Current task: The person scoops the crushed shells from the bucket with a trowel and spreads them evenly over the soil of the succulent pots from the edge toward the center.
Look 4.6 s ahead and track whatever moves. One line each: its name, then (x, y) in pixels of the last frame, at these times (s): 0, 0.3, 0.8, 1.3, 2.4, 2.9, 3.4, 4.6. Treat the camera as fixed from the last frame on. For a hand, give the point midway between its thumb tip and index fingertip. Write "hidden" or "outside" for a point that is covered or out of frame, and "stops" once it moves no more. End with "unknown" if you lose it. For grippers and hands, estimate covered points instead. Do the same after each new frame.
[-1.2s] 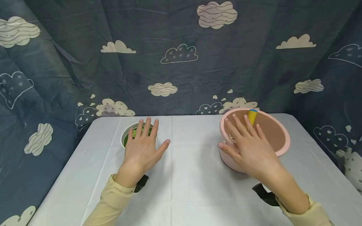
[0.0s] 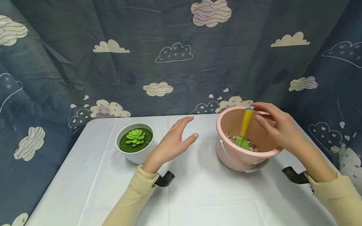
green trowel with yellow handle: (243, 132) (243, 132) (243, 132) (244, 132) (256, 121) (255, 122) (258, 124) (241, 129)
left hand: (200, 126) (212, 126) (226, 126) (231, 125) stops
right hand: (256, 112) (257, 108) (253, 110) (253, 112) (270, 110) (270, 110) (269, 114) (251, 113)

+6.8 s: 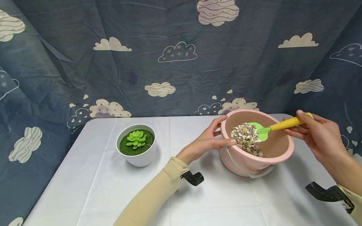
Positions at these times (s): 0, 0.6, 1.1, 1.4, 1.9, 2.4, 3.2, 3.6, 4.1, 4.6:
green trowel with yellow handle: (271, 128) (273, 129) (271, 127) (272, 126) (266, 124) (254, 121) (234, 121) (227, 122) (216, 124) (203, 125)
left hand: (235, 128) (234, 129) (222, 129) (213, 128) (198, 129) (181, 127) (147, 132) (137, 136) (133, 140) (134, 140)
right hand: (298, 113) (303, 114) (302, 115) (304, 114) (299, 113) (286, 110) (263, 107) (255, 107) (243, 109) (229, 109)

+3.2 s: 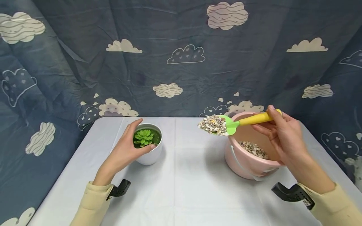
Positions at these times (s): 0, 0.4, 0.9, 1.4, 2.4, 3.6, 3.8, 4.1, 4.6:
green trowel with yellow handle: (240, 122) (233, 124) (223, 126) (210, 126) (181, 129) (166, 130) (166, 130) stops
left hand: (154, 131) (145, 135) (141, 139) stops
right hand: (270, 109) (262, 109) (250, 111) (236, 111) (206, 115) (188, 116) stops

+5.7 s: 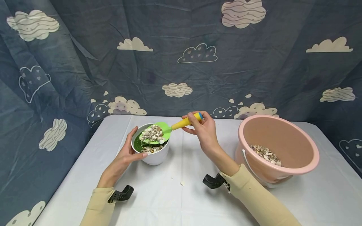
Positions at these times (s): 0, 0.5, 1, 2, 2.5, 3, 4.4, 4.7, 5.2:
green trowel with yellow handle: (172, 127) (169, 127) (166, 127) (163, 127) (164, 125) (163, 125) (158, 123) stops
right hand: (194, 114) (189, 113) (186, 113) (181, 111) (182, 109) (179, 108) (170, 108) stops

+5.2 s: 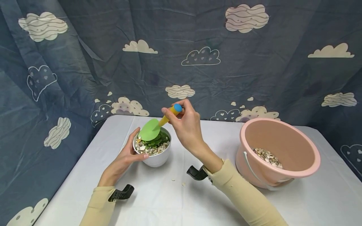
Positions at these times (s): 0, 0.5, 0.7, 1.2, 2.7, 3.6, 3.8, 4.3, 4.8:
green trowel with yellow handle: (161, 124) (163, 124) (166, 124) (173, 123) (218, 126) (273, 118) (282, 119) (297, 121) (292, 127)
left hand: (149, 140) (151, 140) (151, 141) (151, 141) (148, 135) (186, 131) (196, 131) (223, 130) (240, 136)
right hand: (173, 110) (178, 110) (184, 109) (196, 110) (251, 116) (315, 110) (326, 110) (342, 109) (322, 114)

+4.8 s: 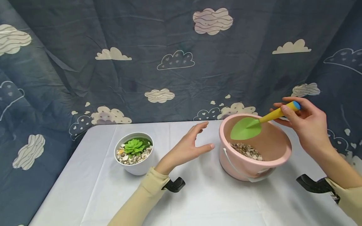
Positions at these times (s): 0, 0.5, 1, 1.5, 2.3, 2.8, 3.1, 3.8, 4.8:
green trowel with yellow handle: (262, 120) (255, 125) (253, 128) (261, 136) (260, 146) (250, 143) (247, 140) (257, 134) (272, 132)
left hand: (216, 133) (231, 134) stops
right hand: (286, 105) (269, 111) (263, 117) (269, 122) (262, 126) (251, 122) (253, 119) (272, 113) (296, 115)

